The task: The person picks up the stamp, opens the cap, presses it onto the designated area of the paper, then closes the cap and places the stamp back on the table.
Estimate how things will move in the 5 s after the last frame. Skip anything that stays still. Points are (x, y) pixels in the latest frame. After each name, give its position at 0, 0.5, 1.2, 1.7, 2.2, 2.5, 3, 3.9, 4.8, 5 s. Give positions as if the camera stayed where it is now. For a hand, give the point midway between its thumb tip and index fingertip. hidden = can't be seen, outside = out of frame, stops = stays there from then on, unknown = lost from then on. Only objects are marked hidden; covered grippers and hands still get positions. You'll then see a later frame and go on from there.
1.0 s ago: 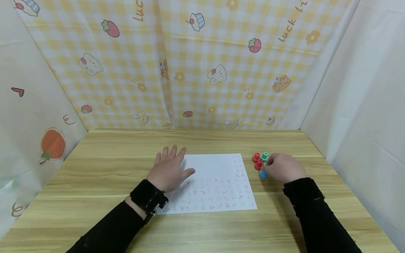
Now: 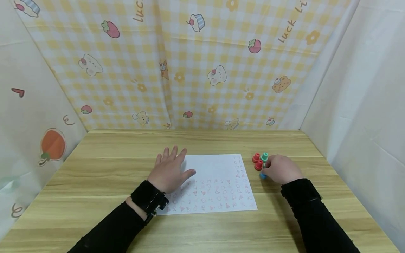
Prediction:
blue stamp: (263, 175) (257, 172) (231, 167) (215, 166) (213, 166) (214, 166) (213, 167) (214, 167) (225, 155) (226, 152)
blue stamp cap: hidden hidden hidden hidden hidden hidden hidden (206, 168) (199, 162) (198, 162)
right hand: (264, 173) (258, 172) (234, 168) (216, 165) (213, 167) (208, 168) (207, 169) (207, 170) (223, 153) (225, 149)

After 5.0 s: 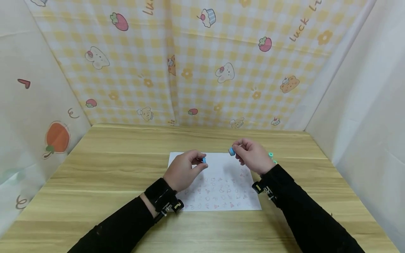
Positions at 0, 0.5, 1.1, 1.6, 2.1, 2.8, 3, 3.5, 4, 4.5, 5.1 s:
blue stamp: (232, 151) (233, 151) (233, 154) (234, 154) (235, 153) (233, 154) (233, 156) hidden hidden hidden (237, 144)
right hand: (231, 149) (231, 148) (230, 151) (231, 151) (232, 151) (231, 153) (230, 153) (230, 154) (229, 154) (229, 154) (236, 142)

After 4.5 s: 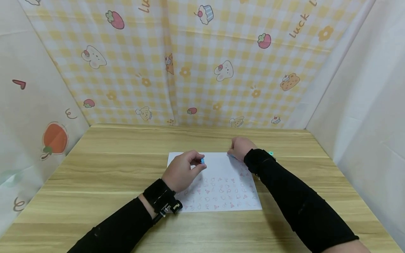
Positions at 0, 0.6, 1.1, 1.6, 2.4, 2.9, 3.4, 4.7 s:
blue stamp: hidden (237, 143) (229, 149) (216, 163) (215, 166) (213, 167) (213, 169) (230, 141)
blue stamp cap: (202, 161) (203, 161) (203, 161) (207, 165) (208, 166) (208, 167) (209, 169) hidden
left hand: (203, 164) (203, 164) (203, 164) (207, 167) (209, 169) (209, 169) (210, 172) (198, 165)
right hand: (229, 153) (236, 141) (230, 150) (216, 165) (212, 168) (211, 169) (211, 171) (228, 139)

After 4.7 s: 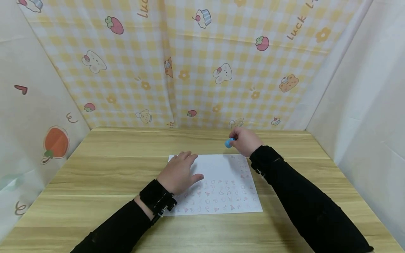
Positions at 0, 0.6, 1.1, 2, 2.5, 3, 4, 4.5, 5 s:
red stamp: (261, 159) (261, 159) (261, 159) (261, 159) (261, 159) (261, 159) (261, 160) (259, 158) (248, 157)
right hand: (228, 141) (226, 143) (222, 146) (229, 143) (252, 147) (260, 154) (259, 157) (257, 155) (246, 155)

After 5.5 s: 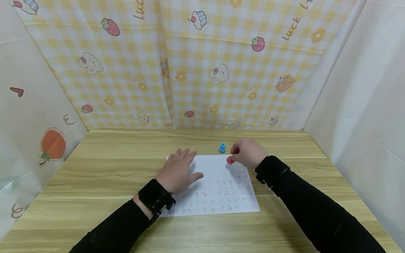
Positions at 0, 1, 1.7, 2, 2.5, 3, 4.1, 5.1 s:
red stamp: (231, 160) (207, 167) (204, 165) (206, 164) (206, 164) (207, 164) (208, 164) (215, 159)
left hand: (197, 165) (203, 165) (204, 169) (205, 168) (204, 168) (203, 170) (204, 168) (200, 164)
right hand: (230, 159) (208, 167) (205, 164) (202, 167) (202, 166) (202, 166) (203, 165) (212, 158)

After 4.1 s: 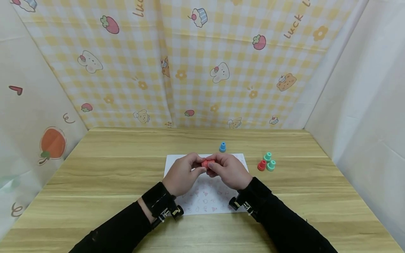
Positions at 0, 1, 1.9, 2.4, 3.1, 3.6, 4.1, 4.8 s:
red stamp: (208, 163) (215, 159) (228, 150) (233, 149) (233, 155) (232, 157) stops
right hand: (203, 165) (212, 158) (225, 149) (229, 150) (229, 155) (228, 157) stops

